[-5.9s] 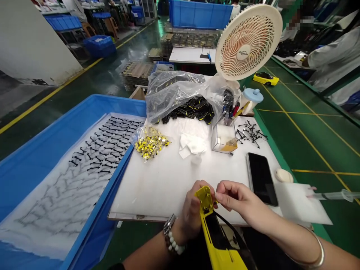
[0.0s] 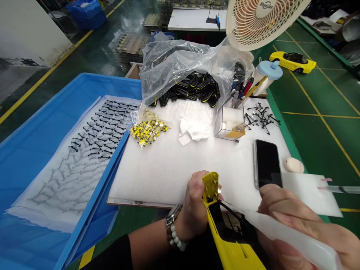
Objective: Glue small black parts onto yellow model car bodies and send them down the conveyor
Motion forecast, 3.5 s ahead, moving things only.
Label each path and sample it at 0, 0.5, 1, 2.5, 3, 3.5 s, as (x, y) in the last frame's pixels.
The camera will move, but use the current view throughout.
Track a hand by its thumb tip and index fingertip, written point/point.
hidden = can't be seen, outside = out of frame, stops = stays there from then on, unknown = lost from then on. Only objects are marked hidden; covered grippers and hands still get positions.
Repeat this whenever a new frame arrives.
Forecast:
yellow model car body: hidden hidden (216, 217) (235, 229) (234, 225) (236, 228)
translucent glue bottle: hidden (270, 165) (190, 146) (186, 144) stops
thin applicator stick: hidden hidden hidden (244, 190) (245, 122) (245, 193)

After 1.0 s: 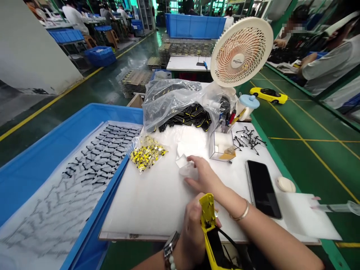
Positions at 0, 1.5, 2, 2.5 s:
yellow model car body: (217, 246) (236, 259) (234, 254) (236, 258)
thin applicator stick: hidden (239, 214) (234, 146) (239, 217)
left hand: (197, 199)/(216, 213) (198, 182)/(215, 200) stops
right hand: (189, 175)/(189, 159) (257, 224)/(266, 214) (244, 143)/(243, 140) (259, 218)/(266, 213)

